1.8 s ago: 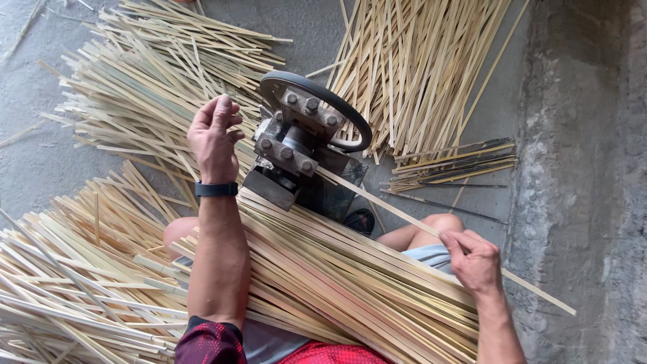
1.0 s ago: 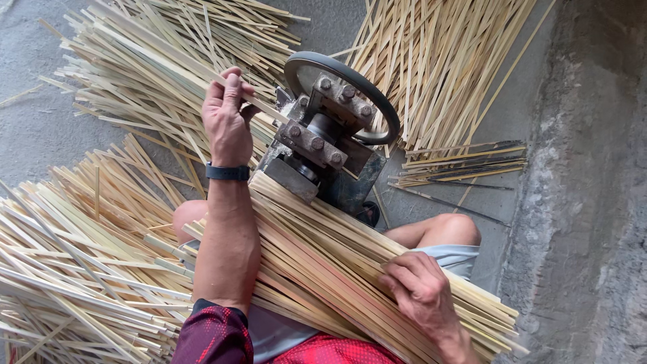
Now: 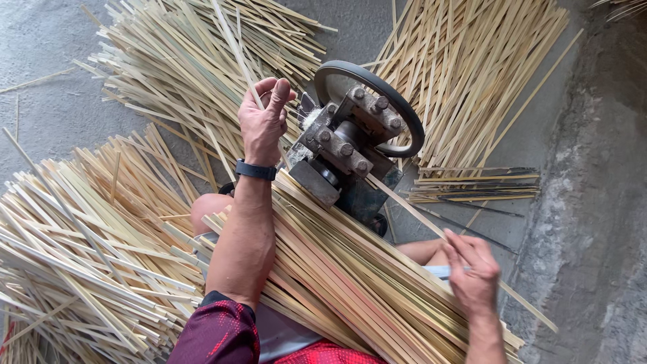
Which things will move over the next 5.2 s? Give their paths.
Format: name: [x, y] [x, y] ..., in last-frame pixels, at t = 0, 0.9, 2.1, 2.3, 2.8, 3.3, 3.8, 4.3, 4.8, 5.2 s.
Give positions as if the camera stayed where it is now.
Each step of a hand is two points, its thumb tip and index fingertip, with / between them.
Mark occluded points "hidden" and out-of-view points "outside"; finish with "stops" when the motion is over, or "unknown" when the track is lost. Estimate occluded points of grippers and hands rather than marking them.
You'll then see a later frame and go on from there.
bunch of pale bamboo strips: [239, 56] [221, 54] [211, 49] [186, 57] [237, 54] [203, 58] [238, 59] [220, 55] [234, 58] [237, 59]
thin bamboo strip: hidden hidden [471, 265] [468, 255] [309, 125] hidden hidden hidden hidden hidden
thin bamboo strip: hidden hidden hidden hidden hidden [479, 265] [381, 182] hidden hidden hidden
thin bamboo strip: hidden hidden hidden hidden hidden hidden hidden [469, 270] [391, 193] [263, 89]
left hand: [281, 86]/[278, 81] [240, 76]/[261, 80] [242, 75]/[258, 81] [220, 81]/[239, 82] [269, 79]/[275, 90] [227, 78]/[247, 84] [266, 79]/[269, 86] [240, 77]/[254, 82] [264, 81]/[263, 82] [268, 78]/[272, 88]
right hand: [443, 247]/[447, 232] [454, 286]/[456, 275] [472, 268]/[473, 258] [464, 251]/[463, 246] [395, 261]/[396, 256] [487, 268]/[489, 265] [406, 253]/[409, 240] [474, 268]/[472, 266] [424, 246]/[432, 231] [395, 256]/[399, 249]

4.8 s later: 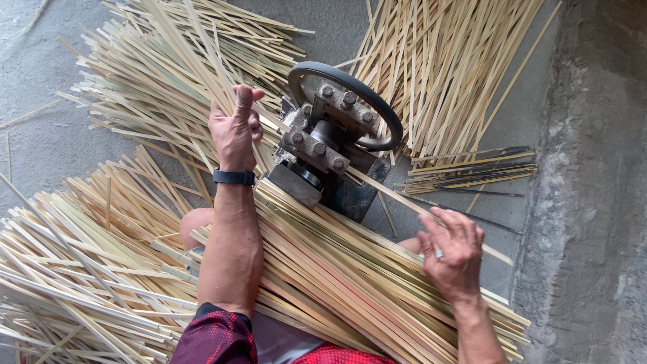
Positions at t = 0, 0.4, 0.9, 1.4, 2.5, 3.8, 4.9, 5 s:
bunch of pale bamboo strips: [207, 69] [210, 69] [201, 64] [187, 64] [209, 70] [199, 66] [213, 69] [214, 68]
thin bamboo strip: [379, 187] [240, 96] hidden hidden hidden hidden hidden hidden
thin bamboo strip: hidden hidden [388, 243] [442, 263] hidden hidden hidden hidden
thin bamboo strip: hidden hidden hidden hidden hidden [429, 274] [354, 178] [281, 128]
left hand: [239, 89]/[240, 90] [243, 85]/[249, 95] [226, 85]/[229, 86] [214, 85]/[225, 88] [239, 87]/[246, 96] [234, 87]/[237, 92] [254, 94]/[253, 93] [255, 92]/[255, 91]
right hand: [416, 237]/[423, 221] [389, 250]/[394, 242] [419, 259]/[423, 246] [436, 257]/[435, 254] [438, 255]/[435, 247] [411, 266]/[410, 263] [420, 237]/[426, 226] [407, 247]/[410, 241]

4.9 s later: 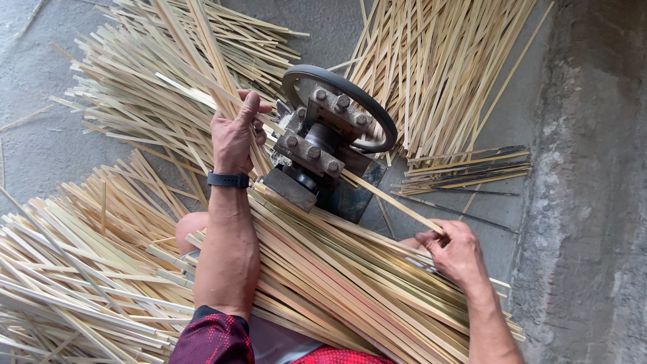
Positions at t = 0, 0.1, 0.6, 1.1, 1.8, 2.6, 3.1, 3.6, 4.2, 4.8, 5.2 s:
bunch of pale bamboo strips: [210, 71] [212, 70] [176, 73] [206, 70] [202, 67] [203, 66] [160, 71] [197, 66] [201, 68] [168, 69] [176, 69]
thin bamboo strip: [354, 178] [279, 129] hidden hidden hidden hidden hidden hidden hidden hidden hidden
thin bamboo strip: hidden hidden [472, 253] [440, 235] [199, 72] hidden hidden hidden hidden hidden hidden
thin bamboo strip: hidden hidden hidden hidden [437, 255] [286, 133] hidden hidden hidden hidden hidden
thin bamboo strip: hidden hidden hidden hidden hidden hidden [476, 254] [445, 243] [185, 68] hidden hidden
left hand: [252, 95]/[251, 94] [253, 93]/[253, 92] [212, 91]/[225, 97] [254, 100]/[243, 93] [240, 90]/[243, 91] [246, 92]/[242, 88] [204, 91]/[215, 96] [246, 100]/[232, 89] [244, 96]/[239, 92] [212, 93]/[218, 92] [223, 96]/[223, 88]
right hand: [420, 237]/[427, 226] [407, 247]/[410, 241] [482, 260]/[482, 258] [450, 239]/[450, 237] [441, 259]/[440, 253] [414, 253]/[415, 241] [488, 260]/[489, 255] [452, 244]/[450, 239] [400, 264]/[400, 257] [420, 259]/[422, 238] [436, 263]/[433, 257]

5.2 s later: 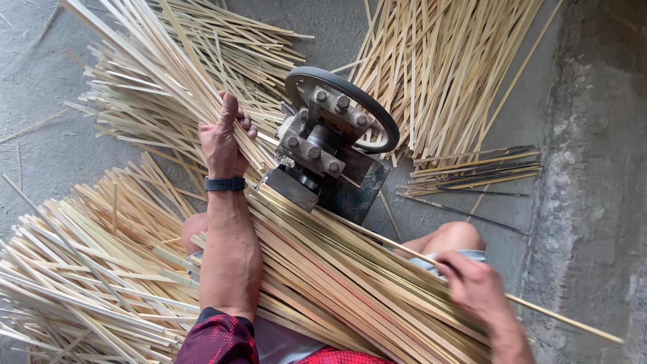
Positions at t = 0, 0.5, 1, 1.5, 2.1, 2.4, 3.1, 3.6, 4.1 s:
bunch of pale bamboo strips: [182, 76] [207, 75] [201, 76] [195, 80] [198, 79] [205, 79] [165, 80] [207, 79] [199, 81]
thin bamboo strip: [465, 278] [450, 241] [360, 185] [169, 77] hidden hidden hidden hidden hidden
thin bamboo strip: hidden hidden hidden [456, 266] [387, 205] [253, 118] hidden hidden hidden
thin bamboo strip: hidden hidden hidden hidden hidden hidden [460, 281] [389, 207] [187, 79]
left hand: [227, 101]/[228, 94] [255, 113]/[241, 97] [252, 109]/[239, 96] [232, 101]/[232, 95] [247, 109]/[232, 95] [251, 106]/[242, 94] [210, 102]/[213, 93] [252, 114]/[240, 97] [241, 106]/[237, 98]
right hand: [440, 266]/[438, 260] [440, 240]/[442, 230] [420, 233]/[426, 217] [457, 266]/[454, 260] [442, 246]/[446, 232] [406, 269]/[405, 260] [479, 288]/[478, 280] [445, 250]/[447, 237] [430, 271]/[429, 267]

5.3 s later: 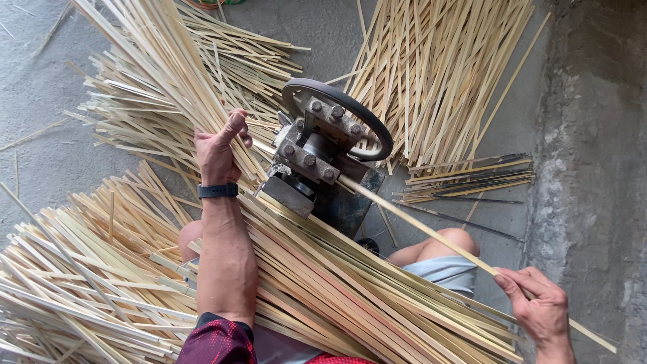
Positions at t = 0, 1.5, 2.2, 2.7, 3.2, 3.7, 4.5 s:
bunch of pale bamboo strips: [182, 86] [157, 88] [188, 93] [70, 132] [31, 289] [93, 289] [71, 305]
left hand: [236, 116]/[222, 100] [218, 116]/[219, 113] [235, 115]/[233, 109] [131, 138]/[133, 136] [109, 293]/[89, 311] [147, 309]/[107, 326] [152, 194]/[132, 185]
right hand: [498, 277]/[500, 266] [471, 264]/[475, 255] [386, 261]/[389, 249] [372, 261]/[374, 251] [376, 245]/[378, 235] [383, 239]/[387, 227] [426, 265]/[427, 256]

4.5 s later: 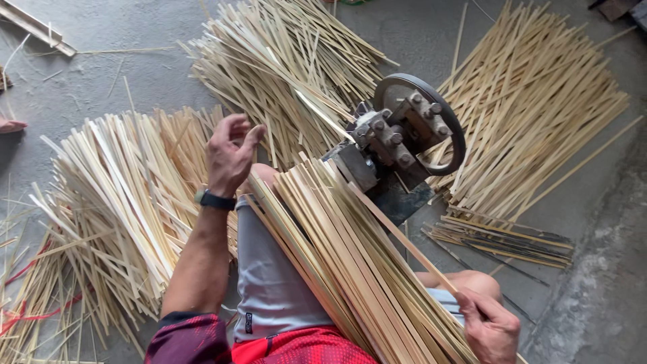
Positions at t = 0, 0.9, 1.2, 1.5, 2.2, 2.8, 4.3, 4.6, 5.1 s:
thin bamboo strip: [440, 275] [476, 285] [468, 282] [464, 270] [337, 71] hidden hidden hidden hidden
thin bamboo strip: hidden hidden hidden hidden hidden hidden [456, 308] [492, 307] [381, 158]
small bunch of bamboo strips: hidden hidden hidden hidden hidden [324, 56] [315, 60] [318, 64] [339, 70]
left hand: [258, 131]/[242, 118] [297, 138]/[285, 121] [343, 104]/[336, 95] [358, 88]/[347, 85] [353, 81]/[360, 82] [328, 73]/[340, 76] [325, 70]/[335, 74] [332, 72]/[335, 84] [353, 81]/[352, 88]
right hand: [460, 294]/[461, 288] [493, 305]/[495, 303] [475, 283]/[474, 281] [474, 275]/[476, 271] [422, 283]/[424, 280] [506, 321]/[508, 315] [478, 324]/[478, 322] [503, 312]/[504, 311] [446, 275]/[454, 265]

